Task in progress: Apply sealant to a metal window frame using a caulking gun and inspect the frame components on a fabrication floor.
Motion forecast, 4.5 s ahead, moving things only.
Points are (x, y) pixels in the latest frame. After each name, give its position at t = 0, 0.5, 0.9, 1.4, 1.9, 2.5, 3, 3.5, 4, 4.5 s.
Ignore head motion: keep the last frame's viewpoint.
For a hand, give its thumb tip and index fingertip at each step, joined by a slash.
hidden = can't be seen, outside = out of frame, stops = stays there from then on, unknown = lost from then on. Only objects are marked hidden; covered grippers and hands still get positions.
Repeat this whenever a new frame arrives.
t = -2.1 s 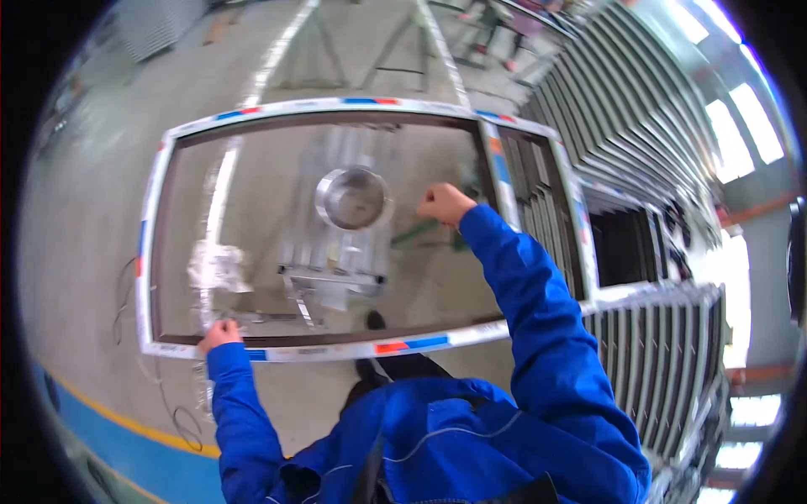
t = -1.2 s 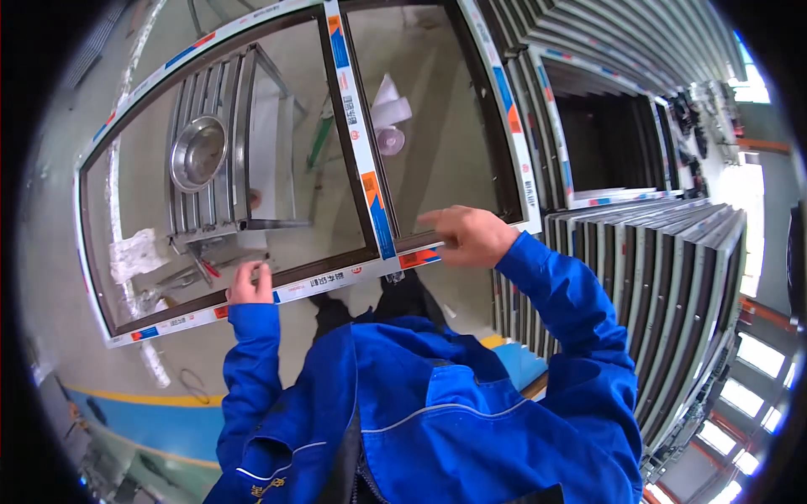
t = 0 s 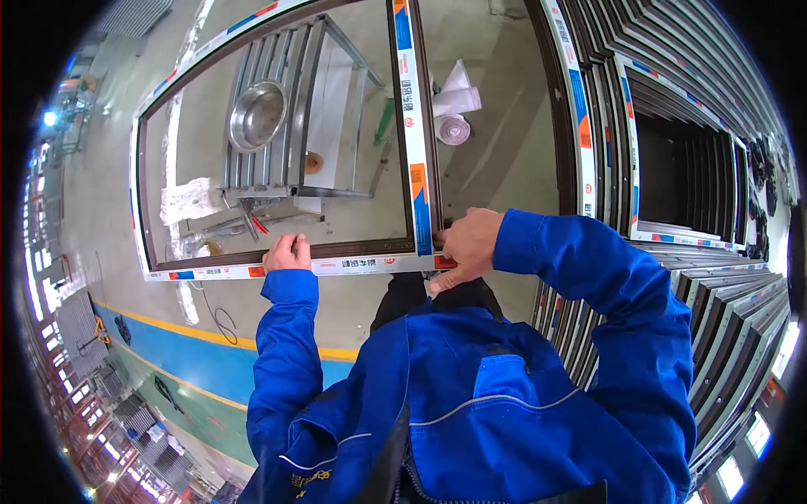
left hand: (301, 237)/(298, 239) (302, 237)/(298, 240) (299, 237)/(296, 241) (299, 238)/(296, 244) (297, 239)/(295, 244) (299, 240)/(296, 250) (306, 244)/(302, 245) (311, 232)/(309, 240) (322, 225)/(318, 232) (311, 223)/(310, 229)
right hand: (438, 291)/(471, 261) (441, 291)/(469, 259) (470, 289)/(490, 256) (450, 287)/(470, 256) (449, 278)/(469, 257) (454, 271)/(465, 266) (452, 257)/(458, 253) (465, 217)/(462, 221) (470, 218)/(471, 221) (459, 212)/(463, 218)

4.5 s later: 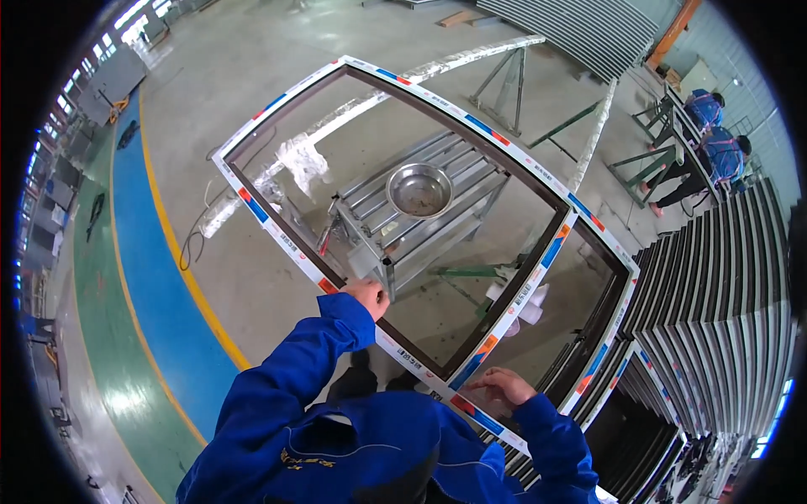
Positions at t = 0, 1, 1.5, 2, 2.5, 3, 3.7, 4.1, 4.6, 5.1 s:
left hand: (385, 295)/(378, 296) (392, 305)/(385, 309) (380, 296)/(374, 298) (360, 290)/(351, 289) (356, 293)/(348, 294) stops
right hand: (486, 378)/(483, 382) (408, 198)/(413, 204) (520, 227)/(526, 228) (554, 258)/(559, 251) (553, 249)/(554, 239) (552, 251)/(555, 244) (552, 243)/(553, 238) (573, 224)/(568, 224) (576, 215)/(572, 213) (578, 222)/(572, 220)

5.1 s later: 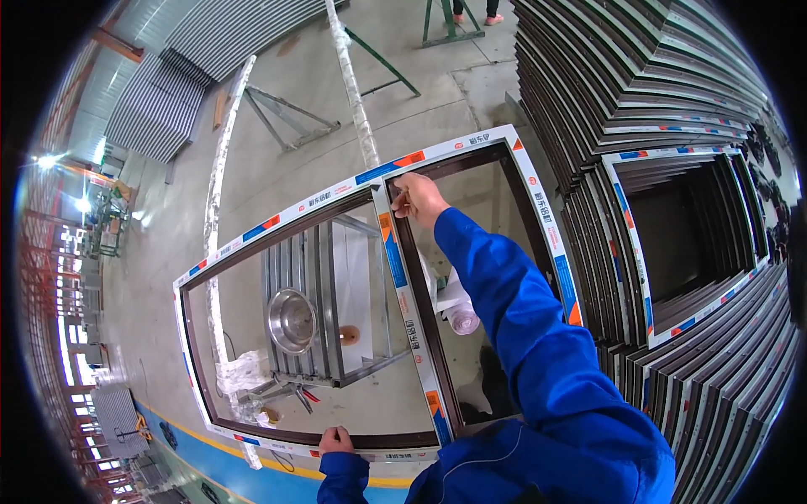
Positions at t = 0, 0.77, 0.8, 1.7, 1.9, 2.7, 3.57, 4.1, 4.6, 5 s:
left hand: (340, 428)/(340, 430) (339, 427)/(339, 429) (339, 426)/(339, 428) (349, 424)/(350, 428) (360, 424)/(361, 426) (351, 418)/(349, 421) (345, 413)/(341, 411) stops
right hand: (399, 181)/(394, 186) (398, 199)/(387, 189) (399, 198)/(388, 188) (305, 320)/(310, 311) (301, 336)/(306, 327) (375, 318)/(380, 303) (596, 422)/(597, 411) (596, 417)/(593, 406) (594, 419)/(595, 411) (594, 423)/(595, 413)

